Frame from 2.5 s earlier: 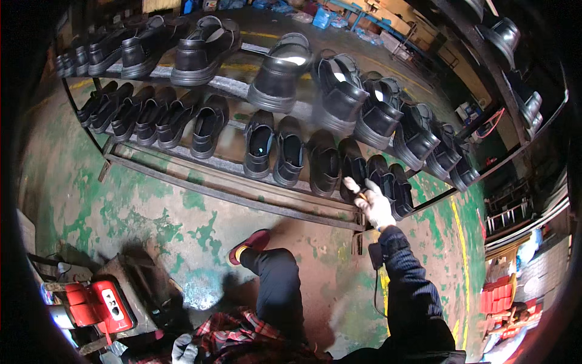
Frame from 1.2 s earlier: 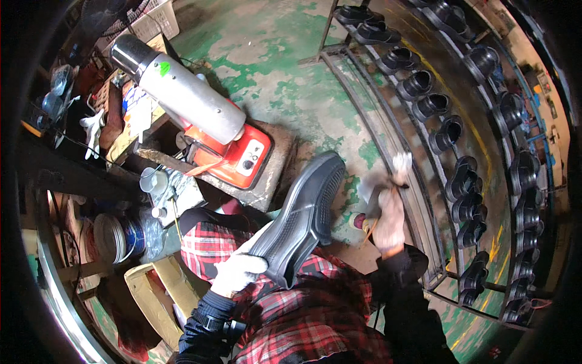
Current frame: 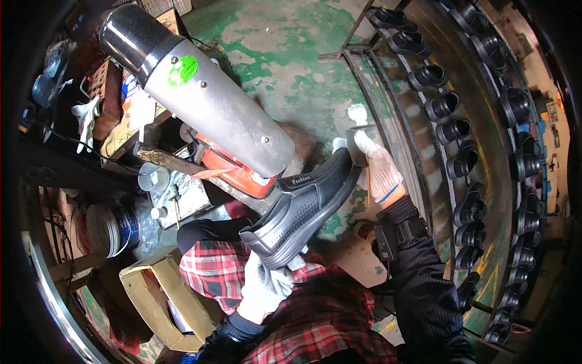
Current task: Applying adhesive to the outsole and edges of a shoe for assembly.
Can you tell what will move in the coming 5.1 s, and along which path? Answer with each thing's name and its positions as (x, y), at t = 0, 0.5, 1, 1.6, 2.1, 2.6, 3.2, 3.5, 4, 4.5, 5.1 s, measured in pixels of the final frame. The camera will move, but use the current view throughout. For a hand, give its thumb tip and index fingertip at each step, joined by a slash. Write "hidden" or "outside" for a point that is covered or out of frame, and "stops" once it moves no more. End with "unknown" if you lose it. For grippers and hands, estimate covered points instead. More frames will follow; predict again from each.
black slip-on shoe: (302, 207) (298, 194) (309, 231) (299, 267) (296, 258) (295, 278) (296, 276) (299, 280) (294, 291) stops
cloth-tipped applicator stick with gray pad: (362, 147) (365, 148) (381, 195) (363, 233) (294, 295) (318, 292) (358, 263) (360, 261) (357, 270) (347, 267) (363, 276)
left hand: (256, 241)/(286, 236) (244, 217)/(279, 212) (250, 235)/(283, 238) (268, 305)/(288, 307) (269, 305)/(280, 307) (279, 307)/(294, 310) (279, 322)/(257, 280) (278, 329)/(244, 293) (277, 332)/(248, 298) (278, 334)/(253, 303) (280, 334)/(255, 305)
right hand: (360, 134)/(343, 138) (366, 130)/(357, 125) (383, 180)/(372, 175) (356, 223)/(347, 221) (298, 304)/(310, 296) (310, 307)/(311, 296) (349, 264)/(342, 265) (353, 261)/(343, 256) (365, 266)/(346, 263) (344, 258)/(331, 255) (340, 278)/(333, 270)

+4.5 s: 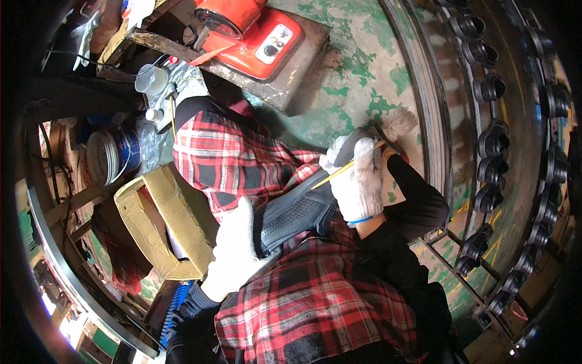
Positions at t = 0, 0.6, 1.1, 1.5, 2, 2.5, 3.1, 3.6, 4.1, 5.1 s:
black slip-on shoe: (298, 209) (300, 210) (306, 206) (304, 211) (295, 219) (293, 220) stops
cloth-tipped applicator stick with gray pad: (364, 155) (387, 157) (407, 153) (399, 152) (366, 157) (361, 160) (363, 160) (354, 162) stops
left hand: (273, 247)/(244, 198) (276, 247)/(245, 200) (266, 250)/(250, 203) (254, 231)/(262, 208) (272, 216)/(282, 199) (272, 222)/(282, 203) stops
right hand: (361, 140)/(345, 139) (357, 155)/(347, 146) (415, 136)/(404, 129) (401, 132)/(389, 127) (377, 135)/(369, 154) (373, 140)/(362, 160) (379, 139)/(365, 159) (367, 139)/(354, 161) (367, 138)/(361, 157) (365, 139)/(360, 153)

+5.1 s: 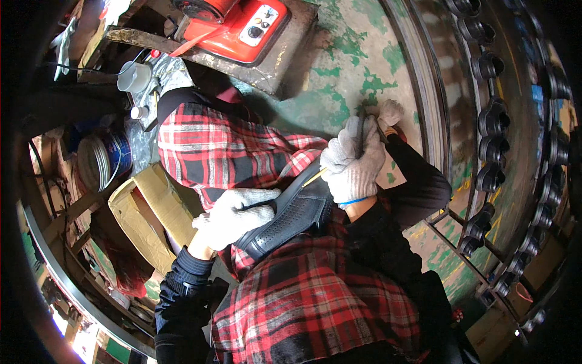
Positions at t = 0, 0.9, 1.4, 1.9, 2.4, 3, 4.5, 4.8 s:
black slip-on shoe: (289, 213) (286, 216) (290, 211) (299, 202) (295, 200) (273, 136) (284, 145) (287, 146)
cloth-tipped applicator stick with gray pad: (356, 143) (345, 147) (366, 140) (368, 147) (383, 138) (431, 135) (329, 153) (338, 154)
left hand: (269, 216)/(277, 196) (270, 214)/(276, 194) (266, 215)/(275, 194) (258, 221)/(269, 198) (258, 236)/(264, 184) (275, 202)/(257, 130) (299, 206)/(258, 135) (299, 207)/(261, 136)
right hand: (363, 119)/(358, 134) (348, 131)/(336, 135) (386, 113)/(367, 138) (370, 121)/(349, 125) (360, 139)/(352, 129) (411, 133)/(408, 129) (291, 168)/(300, 149) (298, 166)/(299, 149)

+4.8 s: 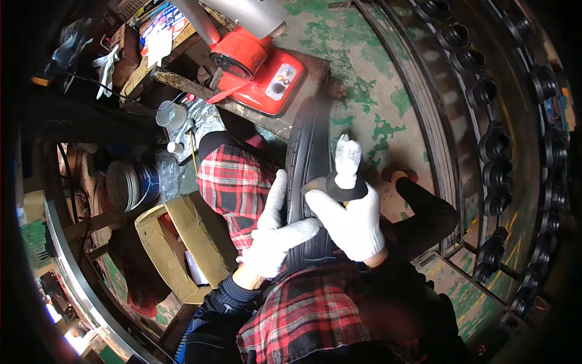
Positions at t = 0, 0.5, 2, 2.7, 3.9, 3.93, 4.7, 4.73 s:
black slip-on shoe: (306, 182) (306, 189) (301, 198) (312, 194) (325, 192) (325, 193) (292, 206) (292, 206)
cloth-tipped applicator stick with gray pad: (344, 187) (369, 190) (390, 199) (360, 223) (339, 231) (339, 231) (397, 201) (397, 201)
left hand: (314, 227)/(285, 175) (294, 226)/(288, 180) (270, 200)/(296, 196) (285, 212)/(311, 210) (301, 240)/(311, 222) (301, 239)/(312, 221) (270, 192)/(315, 196) (270, 191)/(316, 197)
right hand: (314, 197)/(314, 183) (342, 193)/(341, 182) (411, 184)/(383, 183) (313, 240)/(331, 203) (295, 256)/(291, 223) (296, 254)/(292, 223) (439, 176)/(391, 178) (438, 177)/(389, 181)

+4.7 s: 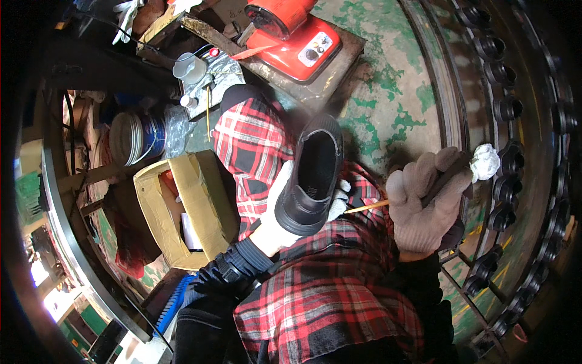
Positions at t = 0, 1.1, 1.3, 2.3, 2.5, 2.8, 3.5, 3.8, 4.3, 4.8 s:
black slip-on shoe: (312, 177) (312, 160) (317, 159) (364, 154) (375, 156) (392, 145) (322, 206) (308, 221) (302, 225) (297, 227)
cloth-tipped applicator stick with gray pad: (432, 188) (416, 213) (400, 216) (446, 210) (452, 212) (449, 225) (438, 180) (404, 194) (396, 198) (388, 196)
left hand: (291, 158)/(339, 171) (291, 150)/(339, 156) (296, 150)/(345, 157) (343, 188)/(343, 144) (355, 194)/(353, 144) (368, 174)/(373, 139) (298, 209)/(308, 182) (293, 221)/(301, 205) (279, 222)/(295, 203) (283, 240)/(288, 212)
right hand: (475, 172)/(429, 166) (409, 206)/(376, 201) (383, 235)/(361, 204) (433, 205)/(426, 196) (442, 210)/(436, 201) (439, 225)/(435, 212) (421, 185)/(416, 170) (380, 206)/(376, 198) (374, 206)/(370, 197) (369, 214)/(363, 206)

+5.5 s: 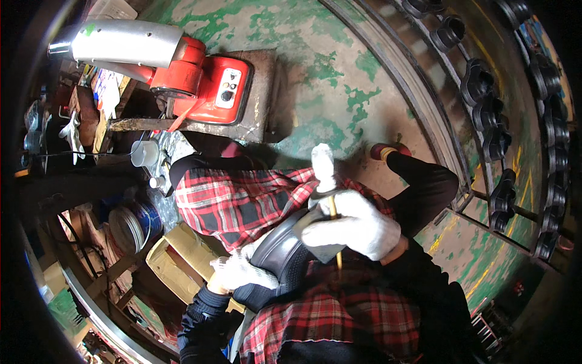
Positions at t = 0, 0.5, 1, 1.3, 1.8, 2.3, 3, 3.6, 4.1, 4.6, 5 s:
black slip-on shoe: (282, 257) (281, 260) (280, 261) (276, 259) (276, 260) (275, 269) (285, 265) (288, 259) (287, 248) (279, 252) (274, 260)
cloth-tipped applicator stick with gray pad: (331, 207) (321, 214) (339, 208) (323, 211) (337, 200) (326, 232) (344, 235) (367, 216) (354, 181) (336, 179) (337, 183)
left hand: (259, 270)/(249, 248) (264, 279)/(251, 248) (260, 279)/(248, 247) (261, 276)/(247, 245) (262, 271)/(254, 246) (267, 272)/(274, 247) (279, 269)/(284, 239) (278, 272)/(285, 237) (269, 239)/(277, 223) (253, 247)/(255, 217) (233, 264)/(236, 242)
right hand: (309, 233)/(312, 228) (306, 243)/(307, 236) (312, 223)/(311, 217) (296, 235)/(299, 221) (316, 230)/(310, 215) (315, 238)/(307, 222) (336, 236)/(332, 218) (336, 236)/(338, 220) (345, 184)/(334, 174) (325, 185)/(314, 178) (327, 189)/(318, 183)

